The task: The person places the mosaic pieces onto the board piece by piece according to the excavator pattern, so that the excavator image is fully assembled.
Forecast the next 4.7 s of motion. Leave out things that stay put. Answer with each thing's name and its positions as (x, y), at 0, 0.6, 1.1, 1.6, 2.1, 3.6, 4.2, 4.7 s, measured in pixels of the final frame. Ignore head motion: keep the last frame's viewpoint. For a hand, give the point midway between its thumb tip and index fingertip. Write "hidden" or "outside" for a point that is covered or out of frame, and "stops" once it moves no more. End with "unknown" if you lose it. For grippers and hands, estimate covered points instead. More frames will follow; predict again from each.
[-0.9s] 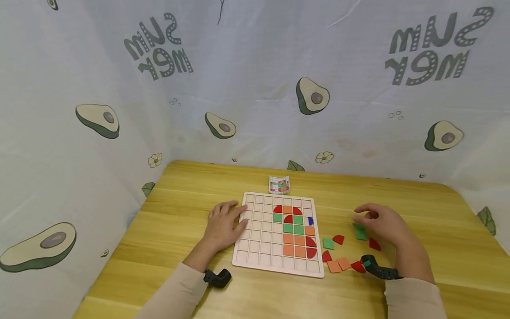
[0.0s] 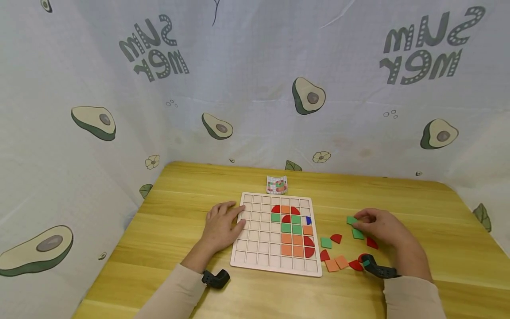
green square tile: (351, 221) (344, 216) (323, 213) (288, 224) (277, 228) stops
right hand: (365, 223) (357, 220) (334, 217) (300, 227) (288, 232) (323, 240) (335, 259) (338, 256)

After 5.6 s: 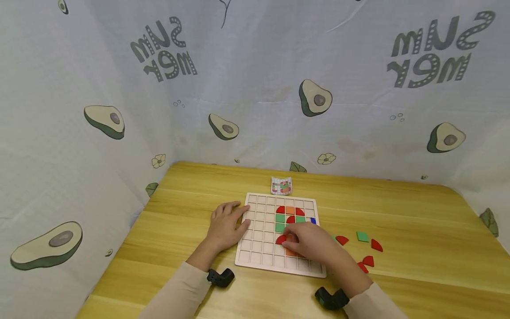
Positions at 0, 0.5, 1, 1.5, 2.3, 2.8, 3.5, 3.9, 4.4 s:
right hand: (293, 244) (292, 242) (300, 240) (343, 241) (353, 246) (351, 243) (350, 244) (359, 251) (355, 250)

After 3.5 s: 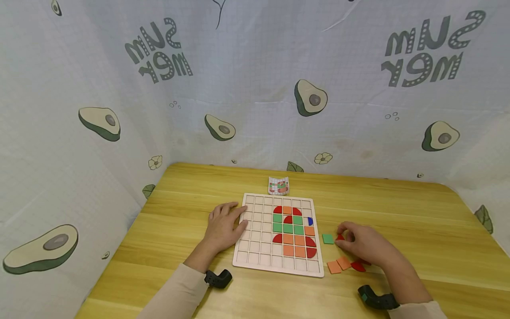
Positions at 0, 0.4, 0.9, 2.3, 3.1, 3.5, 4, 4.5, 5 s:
red quarter-circle tile: (340, 237) (342, 243) (340, 242) (277, 247) stops
orange square tile: (344, 263) (344, 263) (344, 263) (344, 263) (344, 263) (344, 263) (344, 263) (341, 259) (338, 254)
right hand: (347, 243) (356, 250) (352, 249) (286, 254) (311, 246) (337, 245) (355, 265) (352, 265) (346, 260)

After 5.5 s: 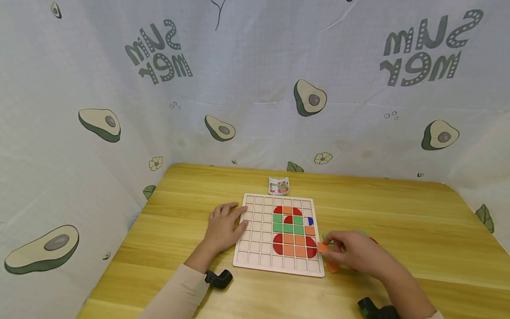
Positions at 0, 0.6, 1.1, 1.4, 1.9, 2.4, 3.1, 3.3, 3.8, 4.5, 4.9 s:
orange square tile: (323, 248) (299, 240) (283, 231) (276, 228) (268, 217) stops
green square tile: (325, 237) (325, 237) (325, 237) (325, 237) (325, 237) (325, 237) (325, 237) (325, 237) (327, 238) (304, 229) (276, 225)
right hand: (332, 255) (309, 246) (292, 236) (285, 232) (277, 220) (277, 220) (323, 225) (334, 236) (340, 243) (316, 235) (287, 231)

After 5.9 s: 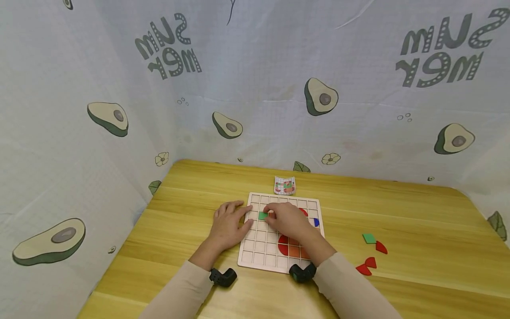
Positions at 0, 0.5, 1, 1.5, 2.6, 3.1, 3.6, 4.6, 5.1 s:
red quarter-circle tile: (381, 247) (381, 247) (381, 247) hidden (382, 249) (362, 238) (333, 233) (315, 236) (280, 231)
right hand: (273, 218) (281, 222) (326, 228) (378, 235) (393, 254) (373, 245) (345, 241) (324, 242) (290, 236)

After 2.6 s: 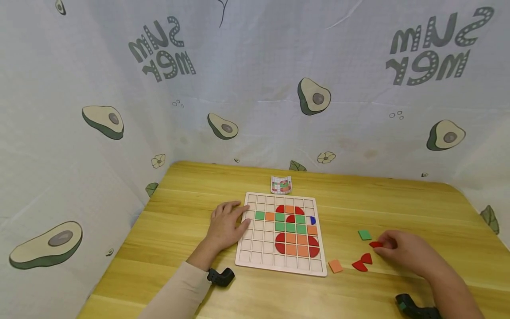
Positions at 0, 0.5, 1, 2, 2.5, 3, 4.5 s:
red quarter-circle tile: (376, 245) (357, 235) (329, 230) (311, 234) (276, 229) (252, 218) (250, 215)
right hand: (387, 250) (368, 241) (340, 238) (320, 239) (287, 234) (261, 220) (345, 225)

